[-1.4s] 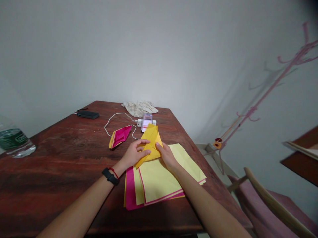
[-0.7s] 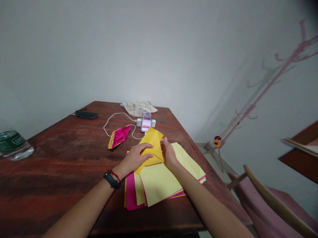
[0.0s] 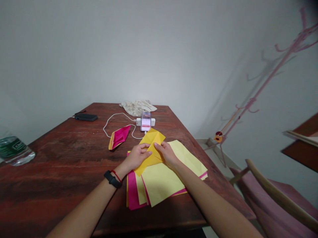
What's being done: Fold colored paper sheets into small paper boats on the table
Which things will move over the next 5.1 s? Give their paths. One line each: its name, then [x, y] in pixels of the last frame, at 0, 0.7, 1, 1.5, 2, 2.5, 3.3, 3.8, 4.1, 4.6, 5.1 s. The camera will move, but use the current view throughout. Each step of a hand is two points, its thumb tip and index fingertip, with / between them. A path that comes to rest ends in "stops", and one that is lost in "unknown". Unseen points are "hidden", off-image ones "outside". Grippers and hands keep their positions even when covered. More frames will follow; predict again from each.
golden yellow folded paper: [152, 147] [149, 143] [151, 140] [153, 138] [154, 137] [153, 138] [152, 135] [158, 137] [158, 140] [157, 139] [159, 141]
left hand: [154, 153]/[153, 149] [148, 148]/[148, 143] [145, 148]/[148, 144] [140, 142]/[138, 139] [143, 141]/[140, 139] [142, 140]/[139, 137] [134, 139]/[137, 137] [137, 145]/[145, 143] [141, 144]/[143, 141] [144, 148]/[142, 141] [157, 158]/[157, 148]
right hand: [155, 144]/[152, 146] [157, 142]/[153, 142] [160, 139]/[158, 138] [162, 138]/[160, 135] [163, 137]/[160, 135] [166, 136]/[164, 136] [161, 138]/[159, 141] [165, 137]/[166, 137] [164, 140]/[165, 137] [166, 140]/[168, 137] [161, 142]/[159, 140]

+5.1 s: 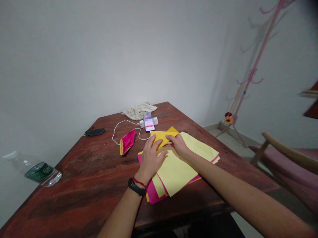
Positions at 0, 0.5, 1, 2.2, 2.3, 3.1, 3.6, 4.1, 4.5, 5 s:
golden yellow folded paper: [163, 137] [148, 142] [156, 140] [159, 145] [156, 144] [157, 140] [157, 140] [159, 139] stops
left hand: [166, 152]/[163, 143] [158, 148]/[156, 143] [159, 148]/[155, 140] [153, 144]/[149, 140] [149, 142]/[147, 139] [158, 151]/[158, 142] [155, 149]/[156, 147] [157, 149]/[158, 149] [158, 150]/[159, 150] [158, 150]/[157, 142]
right hand: [165, 137]/[164, 135] [156, 151]/[154, 142] [159, 145]/[156, 140] [163, 143]/[160, 134] [163, 144]/[160, 132] [160, 146]/[161, 135] [160, 146]/[161, 135] [160, 148]/[159, 137] [160, 150]/[158, 137] [161, 148]/[158, 141]

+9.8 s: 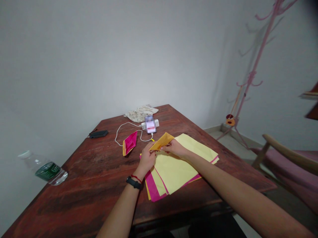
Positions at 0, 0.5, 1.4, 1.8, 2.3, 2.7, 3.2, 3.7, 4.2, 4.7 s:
golden yellow folded paper: [162, 141] [161, 140] [160, 136] [160, 137] [159, 140] [159, 137] [158, 139] stops
left hand: [155, 151]/[159, 144] [155, 150]/[157, 145] [155, 147]/[154, 144] [156, 147]/[154, 143] [157, 148]/[153, 143] [162, 150]/[160, 144] [159, 146]/[157, 144] [159, 146]/[158, 145] [160, 147]/[159, 146] [156, 146]/[156, 146]
right hand: [160, 150]/[159, 145] [159, 150]/[159, 146] [161, 149]/[159, 142] [161, 150]/[161, 146] [161, 149]/[161, 148] [161, 146]/[162, 145] [160, 146]/[159, 144] [161, 146]/[158, 137] [160, 145]/[160, 146] [160, 145]/[161, 147]

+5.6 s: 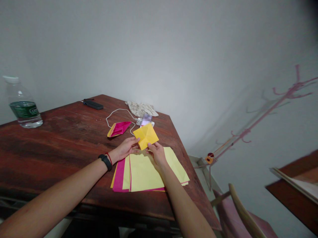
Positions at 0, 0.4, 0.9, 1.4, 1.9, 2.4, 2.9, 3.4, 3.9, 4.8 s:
golden yellow folded paper: [146, 136] [142, 136] [147, 138] [148, 140] [148, 143] [147, 143] [145, 144] [146, 145] [144, 147] [145, 142]
left hand: [142, 140]/[143, 140] [145, 146]/[143, 139] [143, 147]/[143, 141] [143, 148]/[142, 142] [143, 149]/[143, 142] [143, 146]/[143, 142] [140, 138]/[139, 140] [141, 141]/[140, 135] [144, 152]/[145, 140] [142, 144]/[140, 136]
right hand: [148, 144]/[147, 144] [143, 146]/[143, 147] [150, 144]/[153, 139] [154, 146]/[160, 134] [155, 144]/[155, 140] [155, 143]/[154, 141] [152, 142]/[152, 141] [154, 141]/[158, 142] [151, 143]/[154, 141] [150, 145]/[153, 139]

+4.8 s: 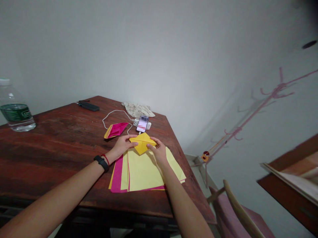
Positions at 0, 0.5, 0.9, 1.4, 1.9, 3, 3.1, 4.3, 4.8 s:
golden yellow folded paper: [142, 143] [143, 143] [144, 145] [145, 155] [145, 157] [140, 145] [140, 145] [142, 145] [141, 148]
left hand: [139, 145]/[137, 137] [139, 143]/[138, 143] [142, 145]/[139, 146] [144, 149]/[146, 152] [145, 159]/[149, 151] [144, 147]/[143, 140] [144, 147]/[143, 139] [139, 147]/[142, 143] [142, 146]/[142, 145]
right hand: [147, 145]/[150, 139] [149, 144]/[152, 138] [151, 141]/[152, 140] [146, 144]/[147, 138] [147, 145]/[148, 145] [141, 147]/[141, 142] [141, 149]/[140, 142] [148, 144]/[148, 143] [142, 145]/[144, 147]

